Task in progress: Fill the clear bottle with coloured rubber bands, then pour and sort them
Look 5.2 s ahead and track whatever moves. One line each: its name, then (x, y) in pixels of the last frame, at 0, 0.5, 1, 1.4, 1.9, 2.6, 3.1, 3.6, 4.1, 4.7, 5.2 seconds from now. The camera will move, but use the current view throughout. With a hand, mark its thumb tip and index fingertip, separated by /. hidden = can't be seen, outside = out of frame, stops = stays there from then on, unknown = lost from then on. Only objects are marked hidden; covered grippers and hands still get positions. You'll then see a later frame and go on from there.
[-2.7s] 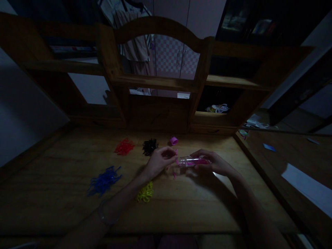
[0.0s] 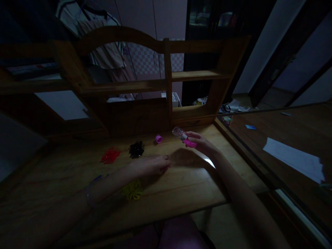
clear plastic bottle: (184, 137) (179, 143) (180, 146) (179, 146) (179, 144) (180, 144) (180, 144) (179, 146) (181, 143) (183, 141) (179, 147)
small bunch of pink rubber bands: (167, 165) (163, 142) (169, 144) (161, 166) (163, 164) (169, 168) (160, 159) (165, 141) (173, 141) (187, 146) (184, 150)
left hand: (163, 169)/(167, 170) (161, 150)/(161, 148) (166, 145)/(171, 144) (164, 141)/(165, 141) (161, 166)/(161, 163) (169, 169)/(172, 169) (161, 158)/(161, 157) (167, 139)/(167, 139) (167, 141)/(172, 139) (167, 172)/(169, 171) (166, 143)/(167, 142)
right hand: (188, 139)/(184, 134) (184, 147)/(180, 141) (183, 149)/(178, 142) (183, 148)/(178, 142) (184, 147)/(179, 141) (184, 147)/(179, 140) (184, 147)/(179, 141) (182, 148)/(177, 143) (185, 145)/(180, 139) (187, 143)/(182, 138) (182, 150)/(177, 144)

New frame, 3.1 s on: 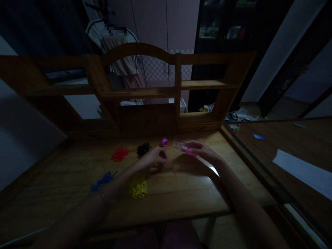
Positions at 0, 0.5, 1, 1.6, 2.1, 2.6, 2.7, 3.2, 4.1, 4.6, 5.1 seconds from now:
clear plastic bottle: (185, 148) (184, 150) (187, 147) (188, 145) (184, 151) (191, 142) (199, 136) (197, 138) (153, 161) (156, 167) (153, 171)
small bunch of pink rubber bands: (166, 161) (172, 144) (180, 143) (193, 150) (189, 154) (193, 149) (200, 142) (194, 145) (157, 161) (160, 164) (155, 169)
left hand: (166, 161)/(166, 159) (174, 142)/(173, 142) (174, 144)/(178, 142) (172, 175)/(173, 175) (173, 146)/(174, 145) (173, 140)/(176, 137) (169, 139)/(173, 136) (166, 146)/(171, 146) (140, 197)/(132, 177) (142, 194)/(136, 174) (139, 192)/(136, 179)
right hand: (189, 151)/(185, 145) (187, 152)/(183, 147) (191, 150)/(185, 144) (193, 148)/(188, 142) (188, 154)/(183, 148) (196, 141)/(190, 139) (203, 134)/(194, 134) (197, 145)/(194, 135) (158, 165)/(150, 158) (166, 167)/(155, 164) (161, 173)/(148, 169)

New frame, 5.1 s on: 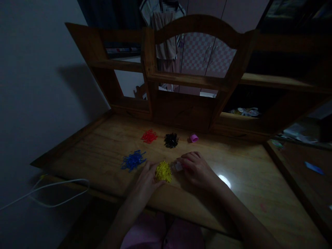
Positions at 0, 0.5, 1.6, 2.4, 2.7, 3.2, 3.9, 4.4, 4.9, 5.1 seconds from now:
clear plastic bottle: (182, 165) (181, 166) (183, 165) (183, 160) (185, 160) (204, 145) (202, 147) (200, 148) stops
small bunch of pink rubber bands: (187, 165) (185, 167) (186, 166) (185, 168) (184, 169) (200, 156) (199, 158) (198, 159) stops
bunch of yellow rubber bands: (163, 172) (165, 169) (174, 162) (182, 158) (178, 178) (178, 178) (178, 178) (168, 172) (171, 174) (169, 175)
left hand: (162, 179)/(161, 165) (165, 170)/(165, 166) (169, 155)/(171, 157) (176, 150)/(183, 151) (178, 149)/(183, 149) (172, 163)/(185, 160) (185, 185)/(185, 185) (168, 178)/(171, 159) (154, 181)/(174, 174) (154, 181)/(171, 176)
right hand: (188, 170)/(177, 161) (186, 171)/(176, 161) (180, 172)/(179, 156) (184, 171)/(183, 155) (185, 172)/(185, 155) (204, 151)/(203, 140) (203, 152)/(201, 141) (202, 154)/(199, 142) (201, 156)/(198, 143) (200, 156)/(197, 143)

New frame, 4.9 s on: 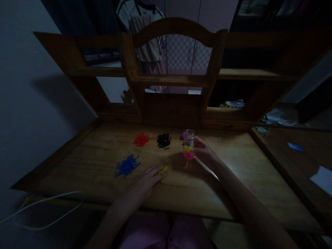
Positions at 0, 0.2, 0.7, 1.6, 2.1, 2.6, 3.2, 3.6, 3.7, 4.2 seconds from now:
clear plastic bottle: (189, 145) (188, 145) (184, 148) (181, 155) stops
bunch of yellow rubber bands: (162, 172) (161, 173) (159, 176) (171, 156) (171, 156) (172, 151) (174, 153) (172, 155) stops
left hand: (150, 182)/(169, 173) (150, 182)/(167, 175) (156, 177)/(161, 178) (168, 156)/(172, 155) (167, 156)/(175, 152) (170, 151)/(172, 152) (171, 152)/(176, 151) (165, 152)/(175, 151) (168, 152)/(173, 151) (171, 148)/(173, 147)
right hand: (191, 150)/(188, 139) (190, 151)/(187, 139) (186, 156)/(184, 143) (180, 161)/(176, 150) (180, 162)/(176, 150) stops

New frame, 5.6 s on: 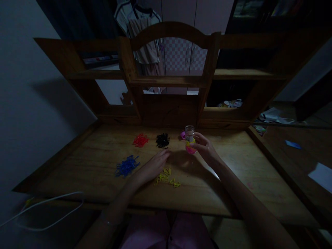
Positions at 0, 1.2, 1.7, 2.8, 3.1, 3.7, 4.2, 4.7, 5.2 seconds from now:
clear plastic bottle: (190, 140) (188, 141) (187, 142) (186, 144) (182, 149) (179, 156) (180, 153) (179, 155) (181, 151)
small bunch of pink rubber bands: (191, 150) (189, 151) (189, 152) (188, 153) (189, 151) (186, 157) (187, 155) (185, 156) (184, 160)
bunch of yellow rubber bands: (165, 177) (165, 177) (166, 176) (171, 177) (158, 157) (166, 153) (169, 153) (173, 155) (173, 182)
left hand: (164, 160)/(174, 156) (156, 171)/(157, 165) (168, 183)/(170, 163) (168, 178)/(174, 175) (160, 160)/(158, 156) (166, 154)/(167, 153) (163, 155)/(171, 153) (163, 155)/(171, 153) (157, 149)/(159, 148)
right hand: (191, 145)/(189, 134) (190, 147)/(188, 135) (188, 149)/(187, 136) (187, 150)/(186, 138) (182, 157)/(180, 145) (178, 162)/(173, 150) (178, 161)/(174, 148) (178, 163)/(174, 150) (183, 159)/(179, 144)

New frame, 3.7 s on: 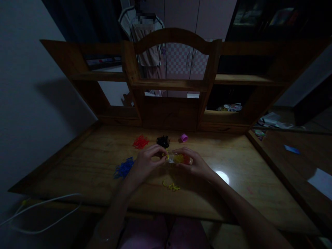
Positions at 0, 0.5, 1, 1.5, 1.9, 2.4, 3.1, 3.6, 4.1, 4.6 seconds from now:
clear plastic bottle: (179, 158) (180, 156) (179, 158) (181, 154) (184, 151) stops
bunch of yellow rubber bands: (167, 156) (169, 156) (173, 158) (172, 185) (172, 185) (172, 185) (172, 185) (175, 187) (177, 187) (179, 187)
left hand: (166, 157)/(168, 156) (163, 158)/(171, 156) (164, 158)/(172, 155) (158, 152)/(159, 150) (151, 169)/(151, 168) (157, 163)/(160, 160) (170, 167)/(175, 165) (175, 181)/(179, 176) (180, 188)/(183, 185) (177, 190)/(183, 189)
right hand: (178, 165)/(174, 153) (179, 164)/(175, 151) (178, 166)/(175, 152) (183, 162)/(180, 147) (186, 158)/(183, 145) stops

